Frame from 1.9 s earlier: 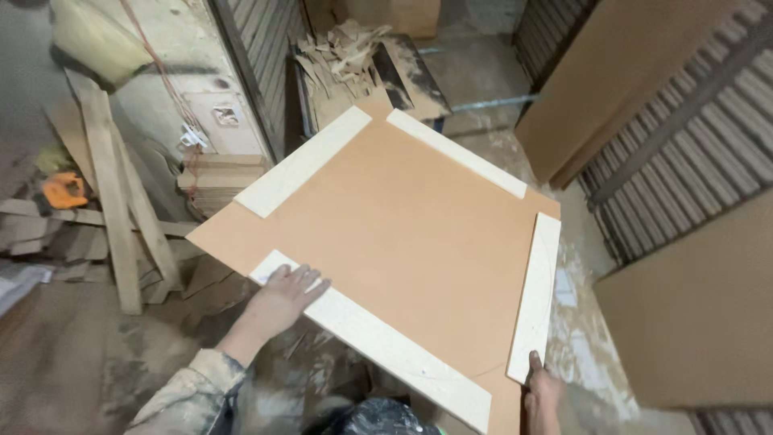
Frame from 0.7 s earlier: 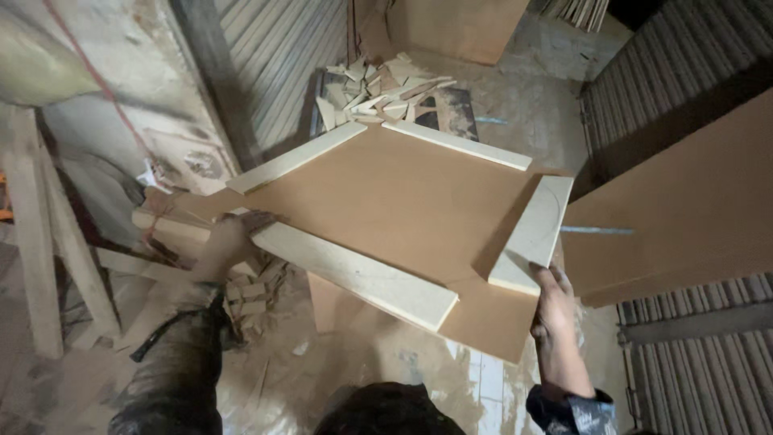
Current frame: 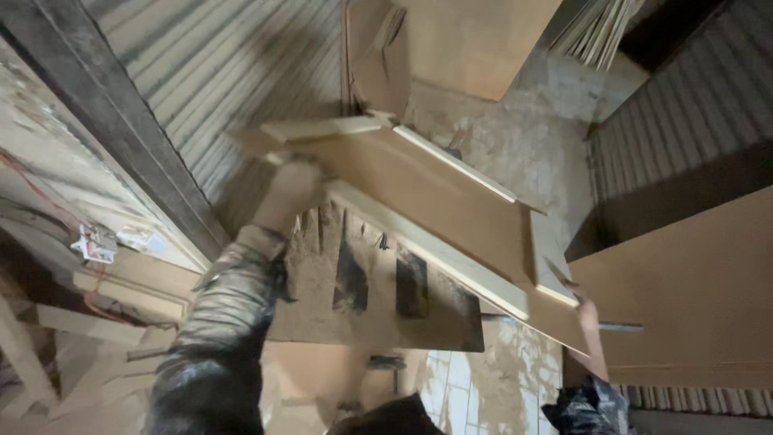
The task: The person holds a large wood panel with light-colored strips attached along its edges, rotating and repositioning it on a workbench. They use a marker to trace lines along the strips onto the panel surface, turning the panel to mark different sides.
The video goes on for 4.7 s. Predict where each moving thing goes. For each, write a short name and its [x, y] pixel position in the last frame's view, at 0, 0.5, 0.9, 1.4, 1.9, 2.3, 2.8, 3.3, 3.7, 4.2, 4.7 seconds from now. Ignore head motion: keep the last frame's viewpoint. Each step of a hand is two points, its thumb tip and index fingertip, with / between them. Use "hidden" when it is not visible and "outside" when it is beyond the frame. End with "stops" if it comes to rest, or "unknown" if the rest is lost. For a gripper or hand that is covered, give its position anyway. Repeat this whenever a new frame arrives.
large wood panel with light edge strips: [429, 217] [470, 265] [489, 320] [492, 304] [492, 268] [489, 262] [486, 263] [482, 268] [481, 263] [478, 221] [486, 202]
left hand: [321, 186]/[326, 177] [440, 289]/[438, 283] [469, 434]/[465, 401] [431, 417]/[416, 416] [421, 347]/[425, 359] [422, 351]/[424, 357] [420, 351]/[420, 360] [418, 344]/[414, 354] [415, 337]/[412, 350] [408, 284]/[410, 294] [405, 261]/[405, 274]
right hand: [566, 299]/[567, 290] [572, 340]/[561, 349] [613, 349]/[605, 359] [634, 335]/[625, 342] [613, 290]/[606, 297] [604, 292]/[600, 300] [592, 305]/[589, 315] [590, 314]/[588, 324] [578, 317]/[577, 327] [569, 269]/[569, 277] [584, 262]/[586, 270]

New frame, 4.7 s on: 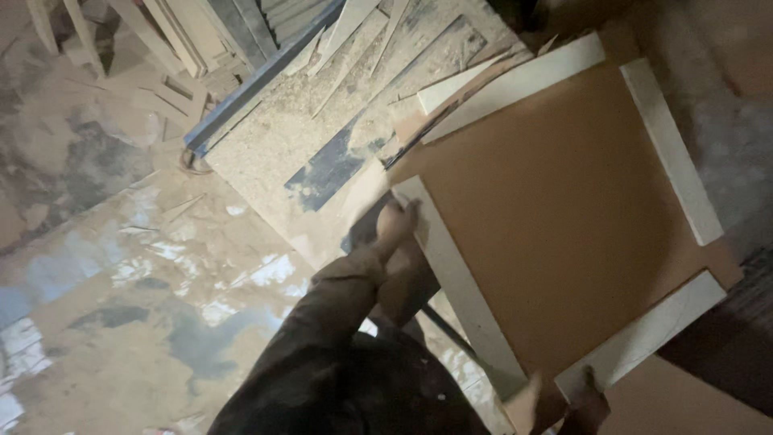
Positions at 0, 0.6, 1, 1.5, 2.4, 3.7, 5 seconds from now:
large wood panel with light edge strips: [558, 211] [507, 266] [505, 267] [499, 270] [493, 271] [511, 245] [500, 267]
left hand: [417, 200]/[409, 211] [363, 274]/[359, 273] [363, 266]/[358, 268] [366, 252]/[360, 263] [376, 256]/[369, 253] [399, 201]/[388, 205] [375, 214]/[364, 219]
right hand: [591, 358]/[586, 362] [572, 425]/[570, 427] [558, 426]/[558, 429] [546, 432]/[546, 434] [514, 415]/[517, 423] [482, 365]/[507, 377] [471, 398]/[474, 391]

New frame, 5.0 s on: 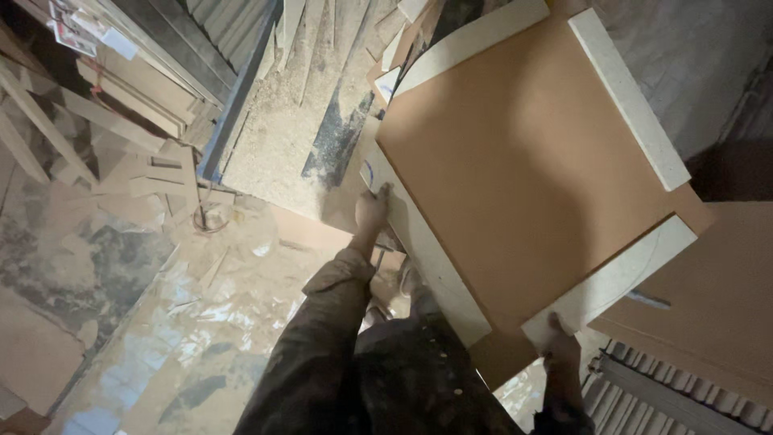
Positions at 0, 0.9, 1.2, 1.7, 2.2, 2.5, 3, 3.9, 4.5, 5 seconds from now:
large wood panel with light edge strips: [525, 175] [524, 177] [516, 177] [523, 160] [535, 136] [531, 162] [526, 173] [532, 159] [528, 176] [516, 179]
left hand: [388, 182]/[380, 194] [394, 195]/[381, 190] [393, 185]/[385, 195] [396, 164]/[388, 175] [407, 129]/[398, 143] [395, 160]/[389, 172] [386, 169]/[381, 178] [400, 166]/[395, 170] [382, 183]/[375, 193] [364, 191]/[360, 201]
right hand: [556, 310]/[555, 305] [525, 330]/[520, 322] [517, 324]/[512, 316] [493, 319]/[499, 308] [512, 284]/[505, 285] [502, 326]/[508, 312] [552, 312]/[542, 304] [522, 299]/[525, 289] [506, 315]/[504, 303] [505, 314]/[489, 303]

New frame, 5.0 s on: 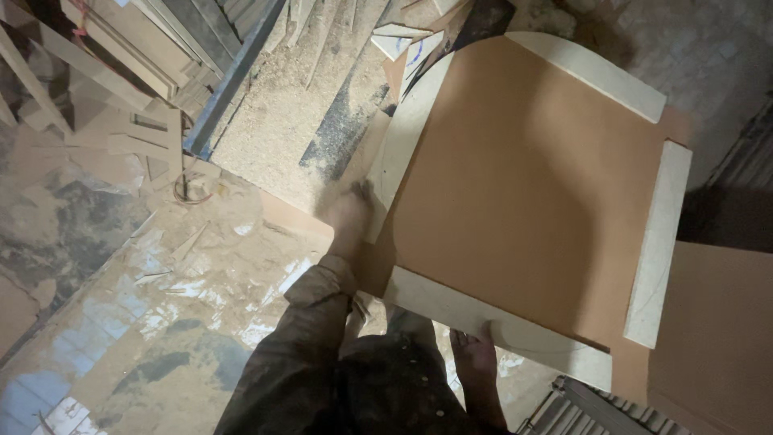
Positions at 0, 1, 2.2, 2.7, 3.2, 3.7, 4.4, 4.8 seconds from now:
large wood panel with light edge strips: [522, 196] [519, 209] [510, 205] [534, 170] [566, 159] [524, 202] stops
left hand: [365, 185]/[359, 194] [365, 144]/[361, 145] [378, 242]/[380, 252] [399, 178]/[395, 189] [415, 153]/[409, 166] [385, 233]/[388, 250] [386, 219]/[385, 227] [381, 203]/[379, 216]
right hand: [489, 327]/[475, 314] [501, 345]/[496, 339] [488, 334]/[475, 322] [475, 285]/[480, 274] [509, 268]/[516, 262] [631, 364]/[618, 359] [624, 356]/[604, 347] [607, 359]/[584, 349]

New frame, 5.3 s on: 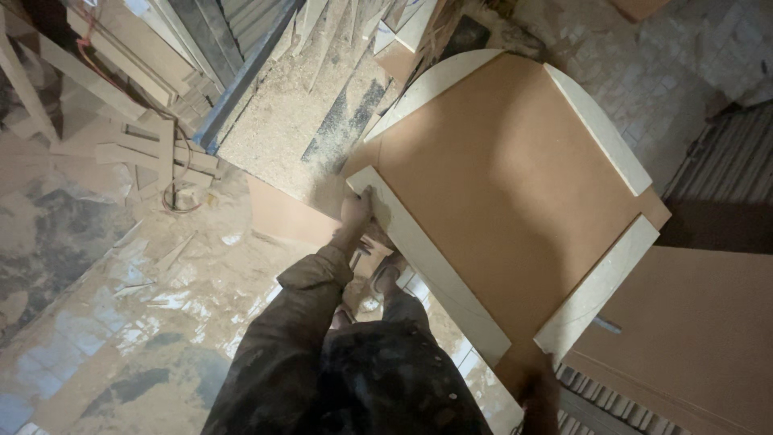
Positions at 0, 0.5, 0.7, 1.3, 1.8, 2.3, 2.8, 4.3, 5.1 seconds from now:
large wood panel with light edge strips: [498, 211] [495, 214] [500, 211] [500, 205] [526, 176] [537, 145] [512, 198] [510, 207] [514, 192]
left hand: [371, 189]/[367, 199] [385, 208]/[375, 214] [385, 208]/[376, 215] [383, 194]/[378, 197] [399, 152]/[392, 161] [419, 115]/[407, 123] [382, 201]/[376, 198] [389, 198]/[383, 195] [398, 167]/[390, 176]
right hand: [545, 359]/[535, 346] [522, 355]/[512, 351] [518, 357]/[510, 349] [502, 347]/[500, 339] [500, 323]/[511, 314] [501, 288]/[509, 283] [571, 320]/[546, 317] [503, 333]/[513, 325] [510, 310]/[496, 310]

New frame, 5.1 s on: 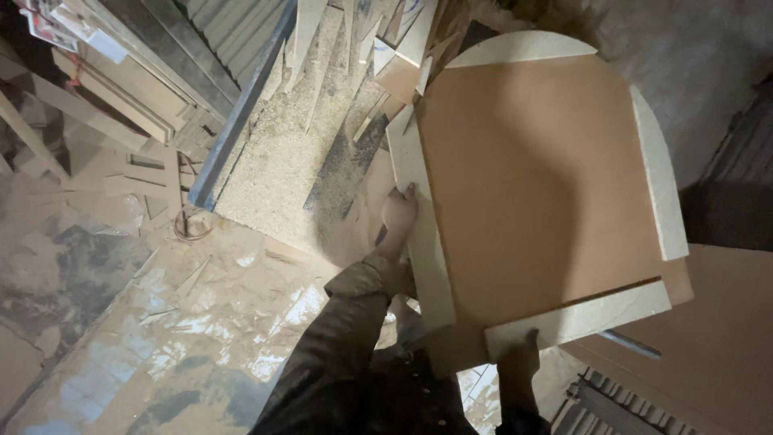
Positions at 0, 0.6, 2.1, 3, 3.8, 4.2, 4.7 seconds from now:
large wood panel with light edge strips: [537, 203] [538, 212] [552, 188] [545, 221] stops
left hand: [411, 184]/[403, 192] [401, 192]/[394, 200] [403, 174]/[392, 188] [370, 232]/[364, 239] [363, 222]/[360, 230] [360, 204]/[356, 212] [363, 190]/[358, 199]
right hand: [538, 326]/[522, 325] [552, 348]/[536, 332] [530, 328]/[534, 320] [500, 354]/[513, 346] [486, 368]/[497, 357] [490, 368]/[487, 358] [522, 374]/[517, 366]

